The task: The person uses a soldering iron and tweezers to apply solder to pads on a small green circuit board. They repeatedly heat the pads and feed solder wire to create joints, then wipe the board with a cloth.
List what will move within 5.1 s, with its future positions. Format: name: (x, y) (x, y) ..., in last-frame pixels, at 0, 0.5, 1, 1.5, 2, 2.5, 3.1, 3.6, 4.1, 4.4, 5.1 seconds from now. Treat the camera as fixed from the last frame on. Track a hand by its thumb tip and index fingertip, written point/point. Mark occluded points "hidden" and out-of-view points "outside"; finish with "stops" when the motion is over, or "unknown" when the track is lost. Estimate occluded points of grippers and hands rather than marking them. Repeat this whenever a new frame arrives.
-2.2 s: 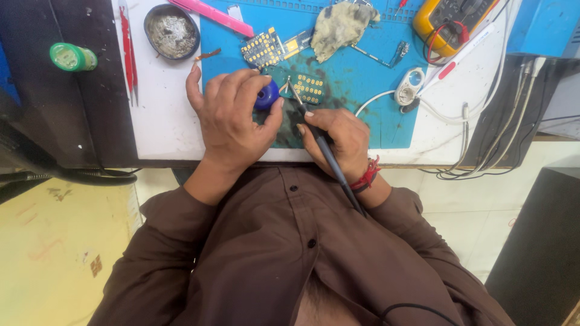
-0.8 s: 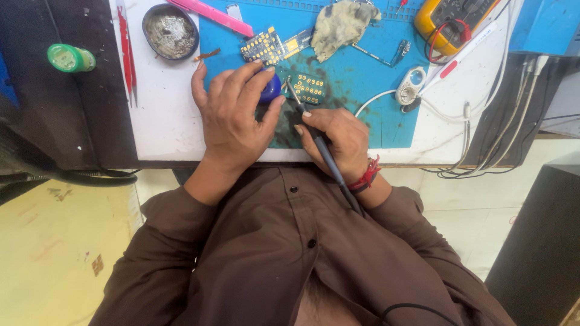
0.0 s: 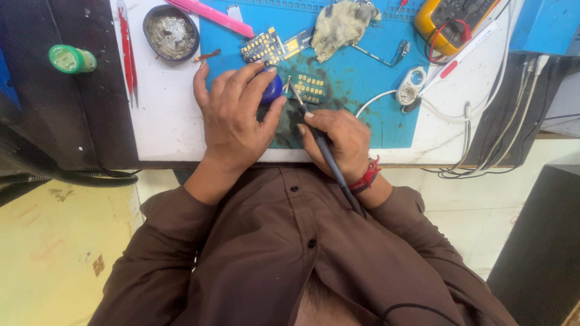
blue solder wire spool: (271, 89) (272, 90) (272, 90) (273, 90) (273, 90) (273, 91) (273, 93) (271, 95) (270, 96) (271, 94) (249, 80)
left hand: (283, 99)/(271, 72) (287, 97)/(275, 68) (287, 98)/(275, 68) (289, 95)/(276, 66) (286, 98)/(275, 71) (286, 98)/(275, 72) (287, 98)/(275, 73) (283, 102)/(274, 78) (282, 100)/(275, 75) (284, 100)/(276, 74) (273, 95)/(259, 54)

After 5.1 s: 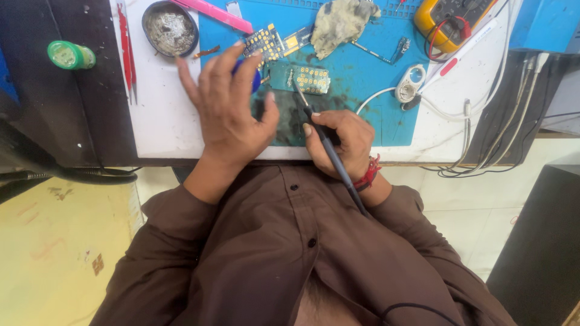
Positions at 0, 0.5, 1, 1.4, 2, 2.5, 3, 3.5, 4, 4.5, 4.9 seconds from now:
left hand: (274, 93)/(260, 52) (287, 92)/(273, 62) (287, 94)/(273, 68) (287, 94)/(272, 69) unknown

